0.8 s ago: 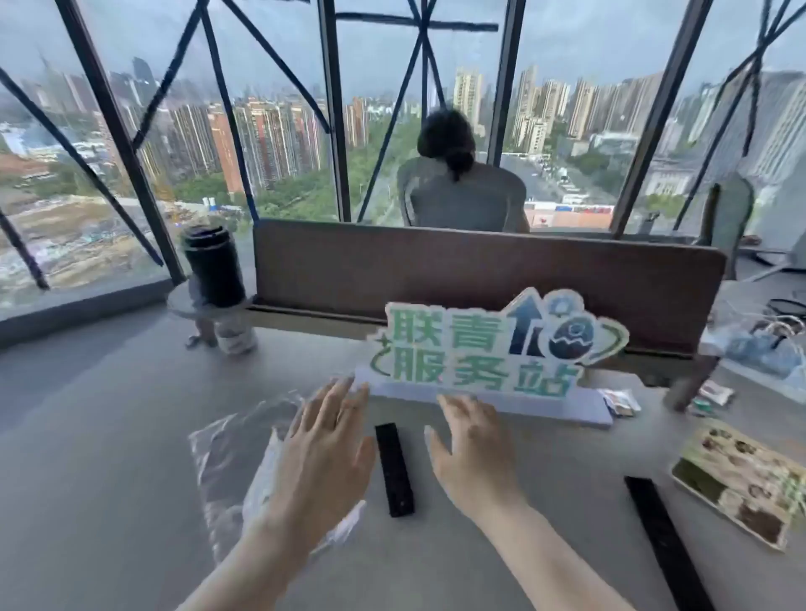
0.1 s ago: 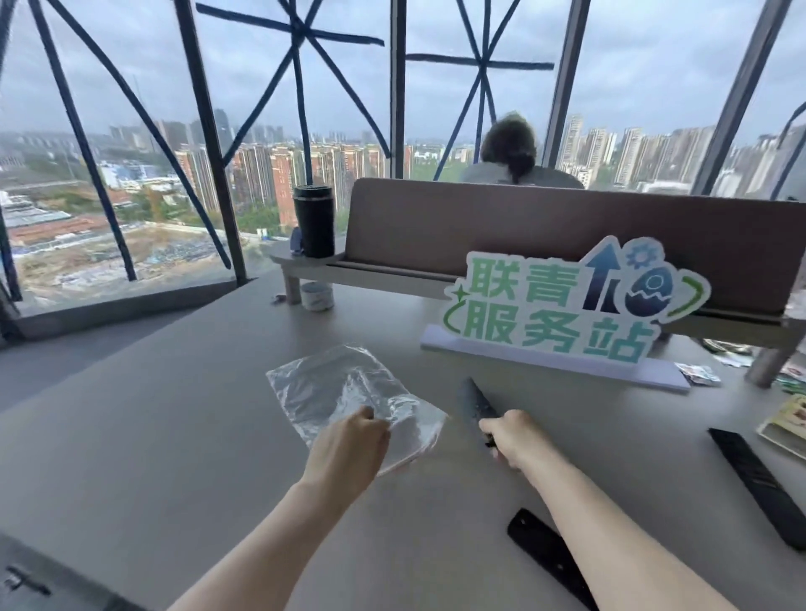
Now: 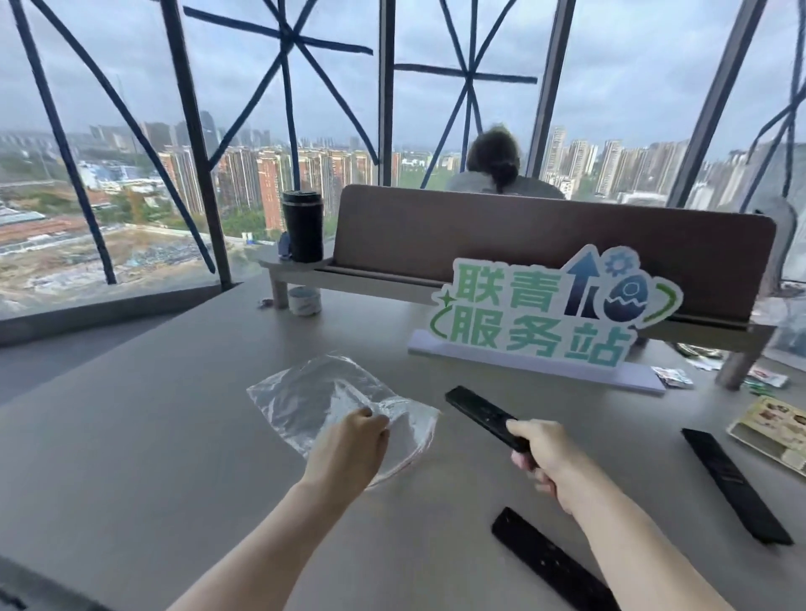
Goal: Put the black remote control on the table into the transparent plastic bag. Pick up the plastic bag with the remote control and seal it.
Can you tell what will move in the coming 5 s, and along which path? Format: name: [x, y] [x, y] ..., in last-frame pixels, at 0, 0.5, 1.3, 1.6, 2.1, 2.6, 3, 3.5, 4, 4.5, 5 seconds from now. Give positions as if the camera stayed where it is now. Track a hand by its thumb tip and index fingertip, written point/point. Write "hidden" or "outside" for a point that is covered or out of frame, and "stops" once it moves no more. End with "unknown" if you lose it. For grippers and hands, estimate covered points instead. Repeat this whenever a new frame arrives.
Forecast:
transparent zip plastic bag: [340, 413] [413, 438] [440, 466] [446, 469] [453, 463] [447, 468] [439, 476] [476, 475] [583, 476] [632, 527] [786, 579]
black remote control: [489, 418] [505, 526] [505, 526] [505, 526] [505, 526] hidden hidden hidden hidden hidden hidden
black remote control: [552, 563] [552, 563] [553, 530] [483, 458] [483, 458] [483, 458] [483, 458] hidden hidden hidden hidden
long black remote control: [735, 484] [735, 484] [735, 484] [735, 484] [732, 482] [582, 556] [465, 502] hidden hidden hidden hidden
left hand: [384, 426]/[379, 438] [451, 430]/[451, 441] [494, 448]/[501, 444] [495, 459]/[501, 457] [513, 476]/[509, 479] [510, 467]/[508, 475] [473, 484]/[478, 490] [407, 488]/[440, 447] [480, 309]/[479, 301] [475, 350]/[470, 356] [636, 350]/[637, 354]
right hand: [509, 429]/[515, 444] [509, 473]/[501, 491] [570, 539]/[579, 563] [607, 521]/[590, 511] [737, 502]/[763, 526] [624, 562]/[662, 605] [548, 507]/[551, 494] [566, 469]/[545, 475] [676, 309]/[656, 304] [708, 336]/[704, 355] [699, 346]/[697, 325]

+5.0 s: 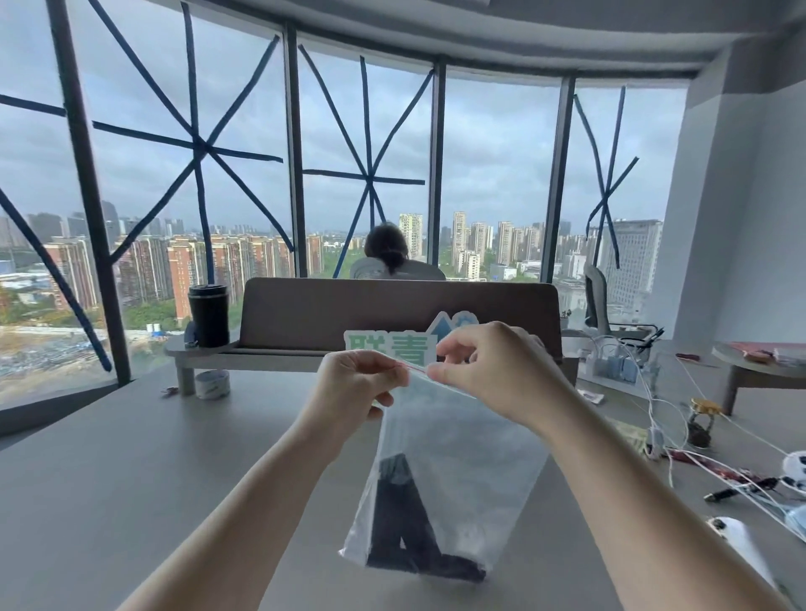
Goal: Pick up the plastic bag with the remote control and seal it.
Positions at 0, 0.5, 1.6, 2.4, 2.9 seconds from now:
transparent zip plastic bag: [443, 472] [445, 476] [363, 449] [248, 389] [228, 449]
left hand: [408, 375]/[408, 377] [407, 369]/[410, 375] [302, 351]/[306, 350] [185, 335]/[188, 327] [150, 468]/[161, 459]
right hand: [424, 366]/[434, 356] [417, 368]/[425, 376] [441, 374]/[450, 394] [289, 312]/[299, 325] [241, 486]/[253, 492]

